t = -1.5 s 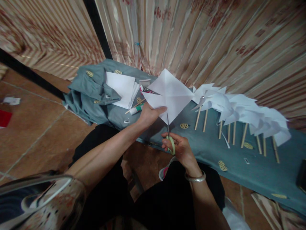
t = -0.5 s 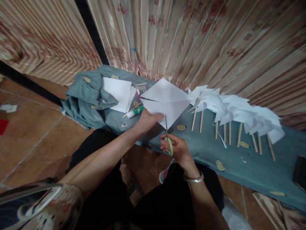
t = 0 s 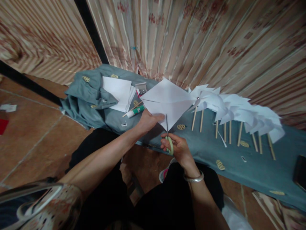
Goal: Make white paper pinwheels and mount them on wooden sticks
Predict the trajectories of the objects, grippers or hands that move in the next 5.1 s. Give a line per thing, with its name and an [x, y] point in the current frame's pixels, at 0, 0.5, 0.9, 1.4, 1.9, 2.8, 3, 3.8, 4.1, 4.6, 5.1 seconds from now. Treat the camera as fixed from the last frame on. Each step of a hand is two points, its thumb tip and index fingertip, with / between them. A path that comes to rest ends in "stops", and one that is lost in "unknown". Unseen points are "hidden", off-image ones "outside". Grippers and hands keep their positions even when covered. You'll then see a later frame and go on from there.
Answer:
white paper square with diagonal slits: [166, 103] [168, 105] [168, 106] [169, 107] [170, 108] [171, 110] [171, 110] [159, 98] [162, 107] [173, 132] [187, 111]
scissors with light green handles: [168, 135] [169, 135] [169, 135] [170, 135] [171, 136] [171, 135] [171, 135] [176, 141] [205, 136] [198, 135] [200, 127]
left hand: [165, 117]/[162, 115] [166, 119]/[164, 114] [167, 120]/[165, 115] [168, 121]/[165, 116] [169, 123]/[167, 121] [169, 125]/[167, 122] [169, 125]/[167, 122] [159, 112]/[157, 106] [158, 120]/[157, 114] [164, 142]/[166, 135] [172, 123]/[175, 120]
right hand: [160, 140]/[160, 138] [161, 139]/[160, 137] [161, 139]/[161, 137] [162, 138]/[162, 136] [162, 137]/[163, 137] [163, 136]/[164, 139] [164, 136]/[164, 138] [169, 147]/[168, 145] [202, 137]/[195, 134] [187, 136]/[187, 132] [190, 123]/[192, 121]

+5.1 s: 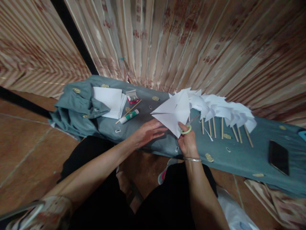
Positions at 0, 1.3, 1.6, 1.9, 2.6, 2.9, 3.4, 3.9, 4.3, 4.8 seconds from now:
white paper square with diagonal slits: [175, 113] [152, 103] [153, 105] [153, 105] [152, 105] [152, 105] [154, 107] [156, 109] [156, 109] [158, 111]
scissors with light green handles: [187, 125] [163, 138] stops
left hand: [162, 124]/[164, 121] [153, 115]/[149, 105] [154, 117]/[151, 108] [154, 117]/[151, 109] [153, 117]/[150, 109] [154, 117]/[151, 110] [155, 119]/[152, 111] [156, 122]/[153, 116] [156, 121]/[153, 114] [157, 123]/[154, 117]
right hand: [178, 123]/[180, 121] [160, 141]/[155, 143] [159, 140]/[156, 142] [159, 140]/[156, 142] [157, 142]/[156, 143] stops

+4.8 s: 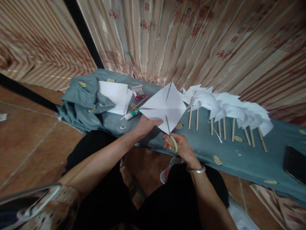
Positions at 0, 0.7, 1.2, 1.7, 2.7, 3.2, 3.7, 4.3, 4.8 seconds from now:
white paper square with diagonal slits: [165, 109] [165, 110] [166, 110] [167, 111] [168, 112] [168, 112] [167, 112] [157, 101] [170, 120]
scissors with light green handles: [170, 136] [171, 136] [171, 136] [172, 136] [172, 136] [172, 136] [172, 137] [177, 143] [201, 126]
left hand: [164, 121]/[161, 115] [165, 123]/[162, 116] [165, 123]/[162, 117] [166, 124]/[164, 117] [167, 125]/[165, 119] [167, 125]/[164, 119] [166, 125]/[164, 119] [157, 112]/[155, 105] [162, 128]/[165, 122]
right hand: [162, 139]/[163, 141] [162, 139]/[164, 141] [162, 138]/[164, 141] [165, 138]/[165, 139] [164, 137]/[165, 141] [163, 137]/[164, 142] [164, 137]/[164, 141] [175, 146]/[169, 146] [189, 127]/[192, 124]

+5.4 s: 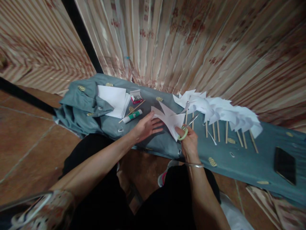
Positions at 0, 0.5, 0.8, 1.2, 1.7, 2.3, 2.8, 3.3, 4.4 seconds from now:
white paper square with diagonal slits: [170, 120] [157, 117] [151, 108] [150, 104] [153, 109] [154, 109] [154, 109] [153, 108] [156, 112]
scissors with light green handles: [185, 128] [176, 125] [170, 130] [164, 141] stops
left hand: [155, 111]/[163, 116] [161, 125]/[159, 116] [153, 117]/[151, 109] [153, 113]/[147, 103] [155, 117]/[152, 108] [155, 118]/[153, 109] [155, 118]/[153, 110] [154, 118]/[152, 110] [157, 122]/[155, 117]
right hand: [175, 128]/[180, 125] [166, 125]/[170, 124] [163, 130]/[162, 130] [159, 143]/[156, 144] [157, 143]/[156, 145] [158, 143]/[156, 144] [157, 143]/[156, 145] [157, 145]/[158, 145] [157, 144]/[159, 146]

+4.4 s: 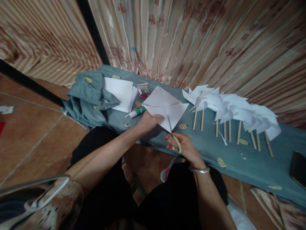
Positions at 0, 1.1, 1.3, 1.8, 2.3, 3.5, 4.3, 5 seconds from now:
white paper square with diagonal slits: [165, 107] [168, 111] [169, 112] [169, 112] [168, 112] [171, 122] stops
scissors with light green handles: [172, 136] [173, 135] [173, 135] [173, 135] [173, 136] [209, 142] [212, 139] [214, 140]
left hand: [165, 118]/[163, 112] [166, 122]/[165, 117] [167, 123]/[166, 118] [167, 123]/[165, 117] [167, 123]/[164, 116] [170, 130]/[169, 121] [156, 125]/[164, 121] [167, 132]/[173, 128]
right hand: [165, 141]/[166, 142] [164, 138]/[167, 142] [165, 138]/[168, 143] [165, 138]/[169, 144] [165, 138]/[169, 145] [205, 144]/[212, 139] [211, 142]/[215, 144] [181, 133]/[177, 123]

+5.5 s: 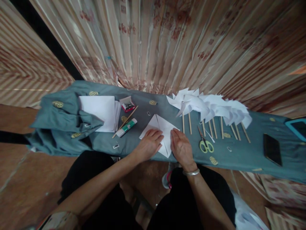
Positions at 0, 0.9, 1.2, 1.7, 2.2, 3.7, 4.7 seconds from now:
green and white glue stick: [127, 128] [128, 127] [129, 126] [154, 128] [167, 134] [176, 131] [174, 129]
white glue stick cap: [120, 133] hidden hidden [149, 138] [161, 140] [151, 130] [141, 129]
left hand: [161, 145]/[165, 139] [127, 132]/[128, 123] [126, 130]/[129, 123] [154, 132]/[154, 127] [166, 141]/[165, 136] [155, 134]/[154, 126] [162, 150]/[166, 139]
right hand: [173, 138]/[170, 130] [173, 135]/[172, 131] [172, 134]/[172, 131] [163, 132]/[159, 129] [168, 134]/[166, 130] [177, 130]/[174, 130] [169, 131]/[169, 130]

